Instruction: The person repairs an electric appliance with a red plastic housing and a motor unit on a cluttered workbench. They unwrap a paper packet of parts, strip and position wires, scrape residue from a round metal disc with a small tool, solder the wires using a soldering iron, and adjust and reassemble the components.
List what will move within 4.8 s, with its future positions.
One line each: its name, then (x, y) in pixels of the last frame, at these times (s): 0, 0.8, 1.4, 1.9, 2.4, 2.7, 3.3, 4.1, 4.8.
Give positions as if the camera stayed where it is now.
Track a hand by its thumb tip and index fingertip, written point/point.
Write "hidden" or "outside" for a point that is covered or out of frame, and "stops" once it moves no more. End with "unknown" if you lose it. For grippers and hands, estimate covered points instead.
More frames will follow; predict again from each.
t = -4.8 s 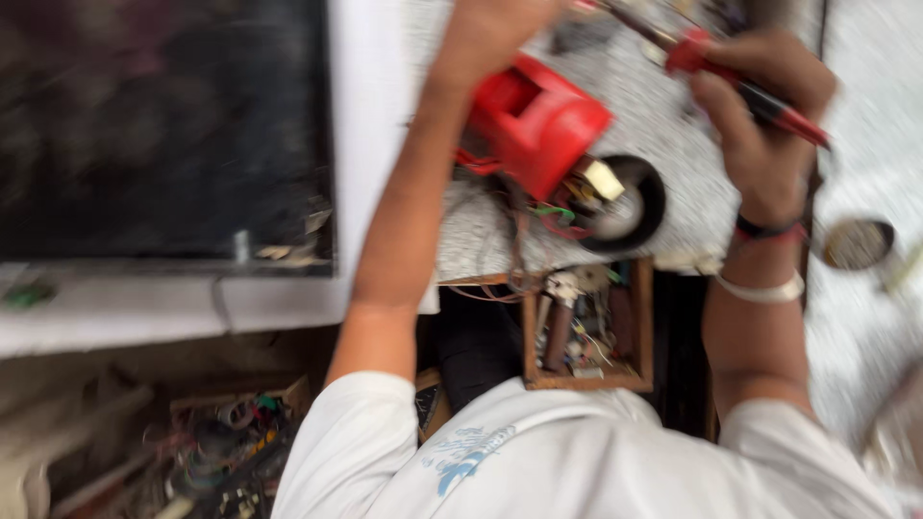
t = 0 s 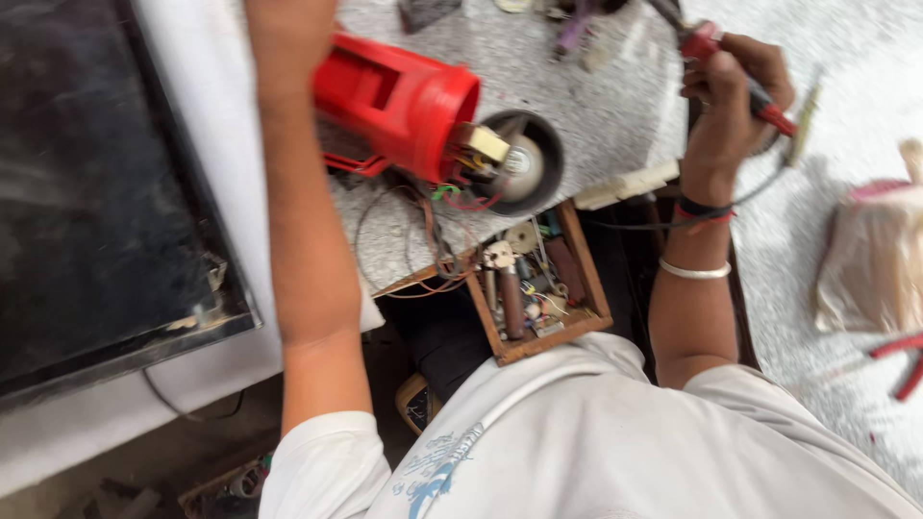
red-handled soldering iron: (702, 42) (631, 101) (631, 101) (631, 101) (627, 76) (636, 83) (576, 237) (580, 235) (585, 235)
thin red and brown wires: (425, 231) (425, 231) (447, 208) (483, 187) (495, 172) stops
right hand: (724, 55)/(717, 46) (684, 59)/(678, 52) (490, 200)/(487, 191) (510, 198)/(513, 184) (604, 57)/(634, 36) (631, 92)/(641, 80) (574, 228)/(577, 205) (579, 226)/(578, 202) (586, 225)/(588, 200)

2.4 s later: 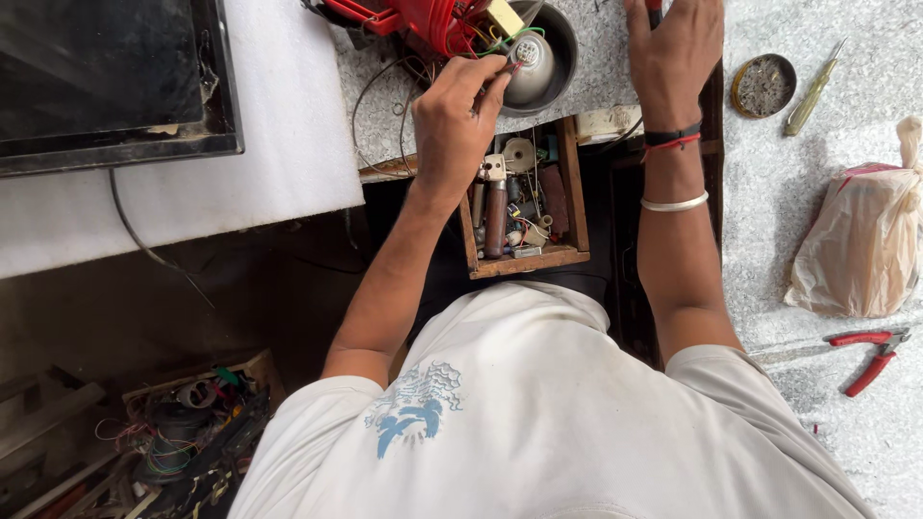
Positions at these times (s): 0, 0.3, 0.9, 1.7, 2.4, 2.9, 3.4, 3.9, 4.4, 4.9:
red-handled soldering iron: (653, 7) (660, 16) (571, 127) (575, 127) (579, 127) (582, 128) (581, 126) (618, 64) (571, 39) (551, 30)
right hand: outside (653, 40)/(666, 30) (570, 145)/(578, 124) (576, 142)/(580, 123) (582, 144)/(590, 120) (585, 146)/(590, 123) (586, 143)/(592, 121) (566, 100)/(588, 93) (513, 85)/(547, 70) (517, 63)/(528, 57)

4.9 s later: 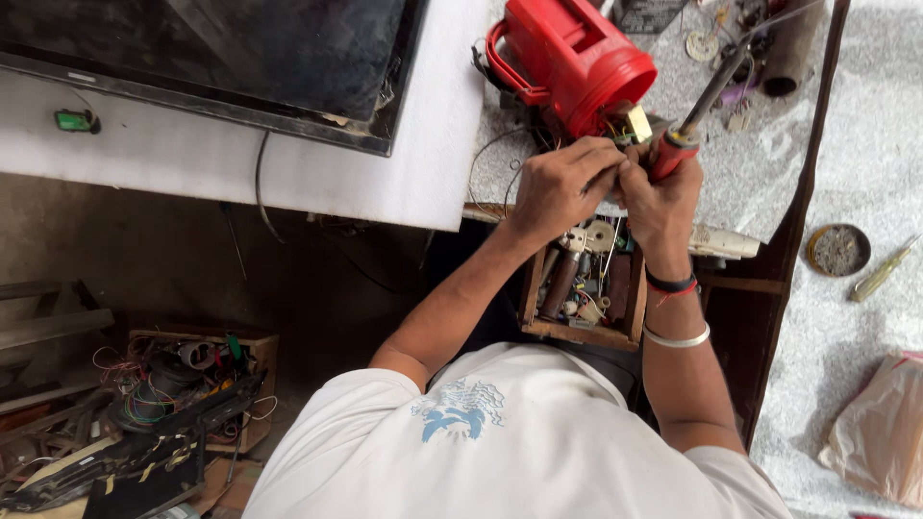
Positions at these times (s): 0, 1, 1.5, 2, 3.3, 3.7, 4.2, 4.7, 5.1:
red-handled soldering iron: (676, 146) (688, 152) (687, 148) (665, 141) (807, 157) (771, 181) (755, 147) stops
thin red and brown wires: (622, 159) (618, 166) (618, 167) (619, 161) (607, 143) (604, 147) (604, 144) (609, 147) (608, 165)
left hand: (617, 168)/(615, 155) (617, 174)/(615, 161) (617, 175)/(613, 164) (614, 174)/(610, 160) (608, 143)/(605, 130) (601, 147)/(599, 143) (601, 139)/(598, 140) (613, 161)/(619, 124) (612, 169)/(634, 115)
right hand: (626, 161)/(638, 159) (623, 167)/(639, 165) (618, 171)/(647, 168) (617, 169)/(632, 160) (747, 158)/(770, 160) (772, 187)/(744, 180) (751, 155)/(742, 162) (622, 174)/(621, 148) (616, 183)/(622, 164)

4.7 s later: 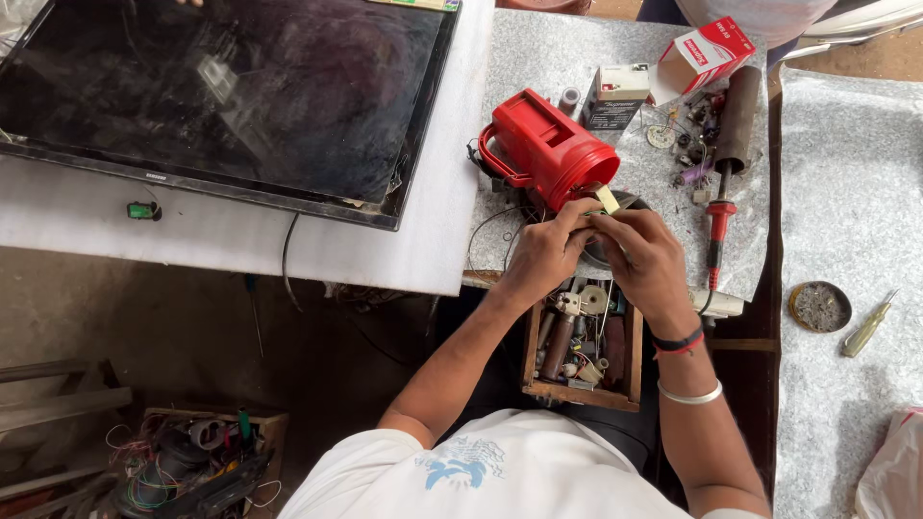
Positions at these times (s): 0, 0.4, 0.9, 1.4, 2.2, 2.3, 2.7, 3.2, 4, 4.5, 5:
thin red and brown wires: (588, 219) (590, 235) (589, 239) (587, 240) (591, 235) (595, 238) (595, 241) (591, 232) stops
left hand: (594, 231)/(595, 200) (595, 238)/(606, 192) (585, 245)/(581, 209) (588, 248)/(577, 203) (587, 249)/(580, 206) (593, 252)/(587, 209) (598, 256)/(594, 210) (589, 244)/(574, 199) stops
right hand: (603, 241)/(597, 220) (599, 250)/(601, 232) (594, 248)/(597, 252) (597, 246)/(599, 238) (605, 256)/(610, 246) (598, 253)/(601, 243) (598, 249)/(602, 246) (599, 237)/(597, 238) stops

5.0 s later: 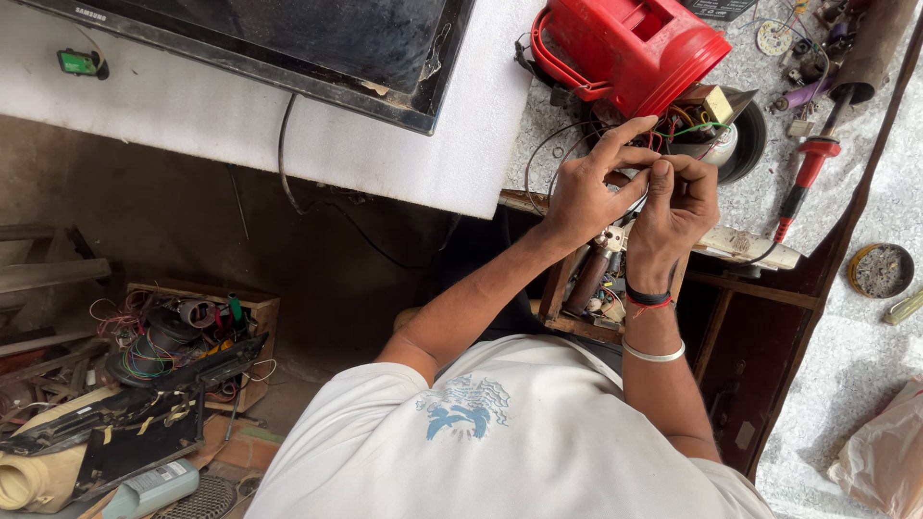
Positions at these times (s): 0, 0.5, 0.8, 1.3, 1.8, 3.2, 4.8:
left hand: (656, 174)/(650, 114) (654, 170)/(648, 114) (650, 169)/(648, 113) (472, 168)/(409, 91) (469, 163)/(413, 81) (649, 192)/(648, 141) (661, 163)/(667, 145)
right hand: (663, 161)/(665, 165) (662, 157)/(660, 160) (659, 155)/(660, 161) (665, 149)/(661, 156) (665, 144)/(661, 153) (661, 142)/(659, 144) (687, 167)/(693, 152)

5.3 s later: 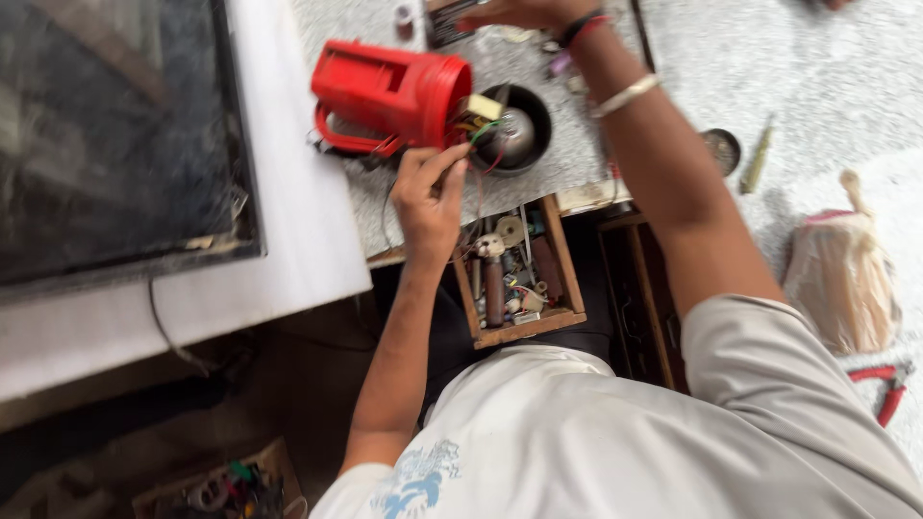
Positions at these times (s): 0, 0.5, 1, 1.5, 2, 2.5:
small black and white battery: (506, 56) (590, 82) (553, 203) (531, 188) (516, 154) (516, 157)
left hand: (463, 163)/(463, 145) (465, 166)/(463, 149) (484, 159)/(468, 128) (482, 144)/(477, 130) (474, 155)/(466, 142) (482, 150)/(477, 140)

